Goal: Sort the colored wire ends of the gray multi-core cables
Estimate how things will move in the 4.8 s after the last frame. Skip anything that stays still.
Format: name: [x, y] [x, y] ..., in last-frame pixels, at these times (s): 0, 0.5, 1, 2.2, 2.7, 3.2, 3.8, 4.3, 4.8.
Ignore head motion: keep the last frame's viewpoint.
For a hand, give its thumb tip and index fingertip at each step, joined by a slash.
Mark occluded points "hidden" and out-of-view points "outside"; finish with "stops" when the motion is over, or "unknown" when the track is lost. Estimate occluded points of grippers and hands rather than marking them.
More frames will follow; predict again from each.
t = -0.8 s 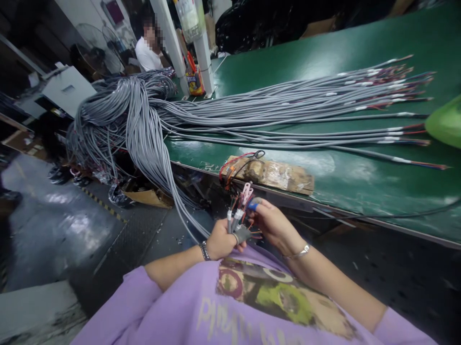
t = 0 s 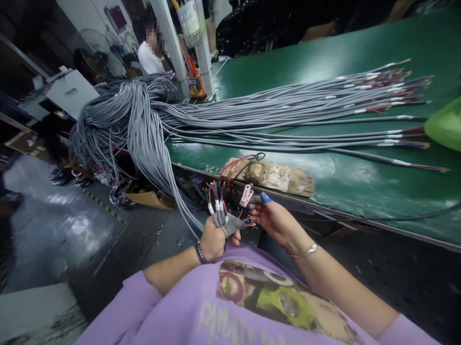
bunch of gray multi-core cables with colored wire ends: [219, 214] [221, 208] [219, 212] [221, 216] [218, 211] [223, 205] [222, 211] [221, 206] [224, 207]
left hand: [243, 217]/[238, 229] [244, 210]/[238, 221] [245, 215]/[236, 226] [243, 220]/[237, 227] [243, 216]/[237, 223] [249, 210]/[243, 219] [248, 216]/[239, 224] [247, 207]/[241, 220] [248, 209]/[242, 217]
right hand: [254, 194]/[251, 203] [252, 187]/[235, 200] [257, 189]/[239, 201] [238, 216]/[243, 220] [255, 197]/[251, 208] [253, 187]/[239, 201] [256, 185]/[240, 194] [249, 186]/[239, 198] [246, 187]/[238, 196]

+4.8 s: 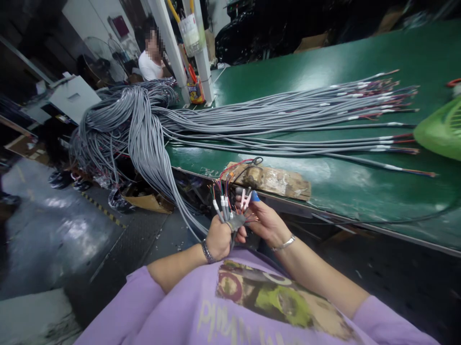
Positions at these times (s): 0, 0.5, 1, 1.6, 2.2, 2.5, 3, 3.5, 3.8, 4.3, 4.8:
bunch of gray multi-core cables with colored wire ends: [223, 211] [221, 216] [227, 219] [226, 209] [221, 216] [222, 218] [214, 214] [218, 218] [217, 218] [216, 212] [221, 209]
left hand: [248, 213]/[242, 221] [245, 220]/[238, 230] [251, 226]/[242, 235] [253, 214]/[244, 221] [247, 221]/[237, 225] [246, 223]/[238, 230] [237, 216]/[231, 221] [242, 222]/[235, 229] [240, 220]/[234, 227] [241, 218]/[235, 222] [246, 215]/[239, 221]
right hand: [245, 191]/[237, 200] [253, 205]/[243, 215] [246, 214]/[248, 221] [250, 190]/[234, 201] [262, 205]/[243, 212] [245, 222]/[246, 226] [242, 225]/[246, 228] [237, 218]/[239, 221] [238, 219]/[244, 223] [254, 196]/[242, 207] [252, 190]/[238, 200]

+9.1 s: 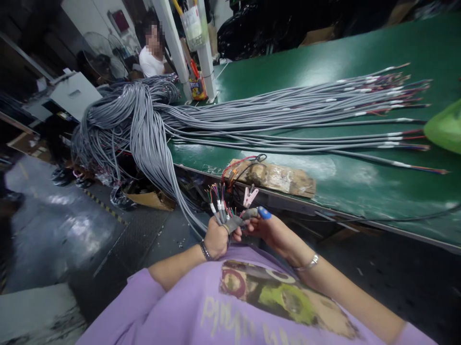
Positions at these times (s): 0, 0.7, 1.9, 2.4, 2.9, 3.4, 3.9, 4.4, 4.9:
right hand: [252, 208]/[245, 217] [242, 217]/[246, 222] [258, 184]/[243, 198] unknown

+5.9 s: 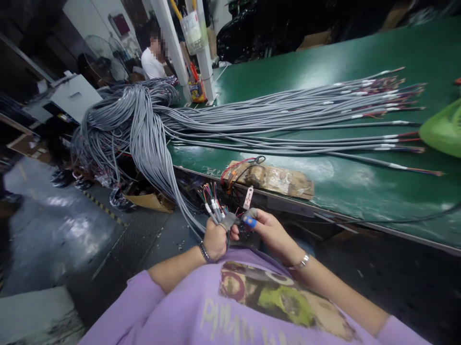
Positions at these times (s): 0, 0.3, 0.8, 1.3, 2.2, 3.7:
bunch of gray multi-core cables with colored wire ends: [215, 213] [216, 212] [223, 209] [224, 211] [222, 219] [227, 211]
left hand: [236, 211]/[233, 223] [237, 211]/[235, 223] [246, 208]/[242, 219] [246, 210]/[240, 220] [243, 219]/[240, 230] [250, 211]/[245, 220]
right hand: [244, 219]/[247, 225] [254, 207]/[251, 217] [255, 192]/[249, 205] unknown

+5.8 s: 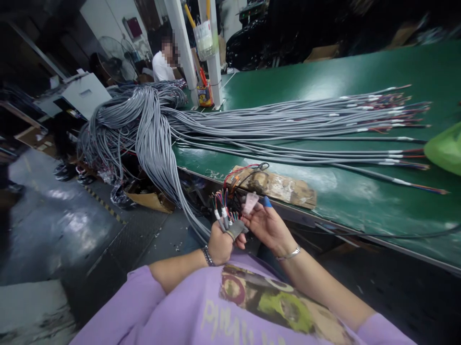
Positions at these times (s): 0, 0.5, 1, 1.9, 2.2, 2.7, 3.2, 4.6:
bunch of gray multi-core cables with colored wire ends: [223, 219] [222, 217] [233, 224] [230, 224] [235, 224] [221, 215] [224, 219] [228, 220]
left hand: [244, 219]/[241, 230] [238, 216]/[245, 225] [258, 235]/[247, 243] [248, 229]/[240, 244] [255, 234]/[242, 238] [241, 219]/[236, 228] [244, 224]/[235, 232] [249, 226]/[239, 239]
right hand: [262, 196]/[249, 203] [253, 239]/[249, 235] [246, 228]/[245, 228] [243, 224]/[246, 225] [242, 225]/[247, 226] [242, 222]/[245, 225] [239, 221]/[242, 226] [238, 221]/[242, 226]

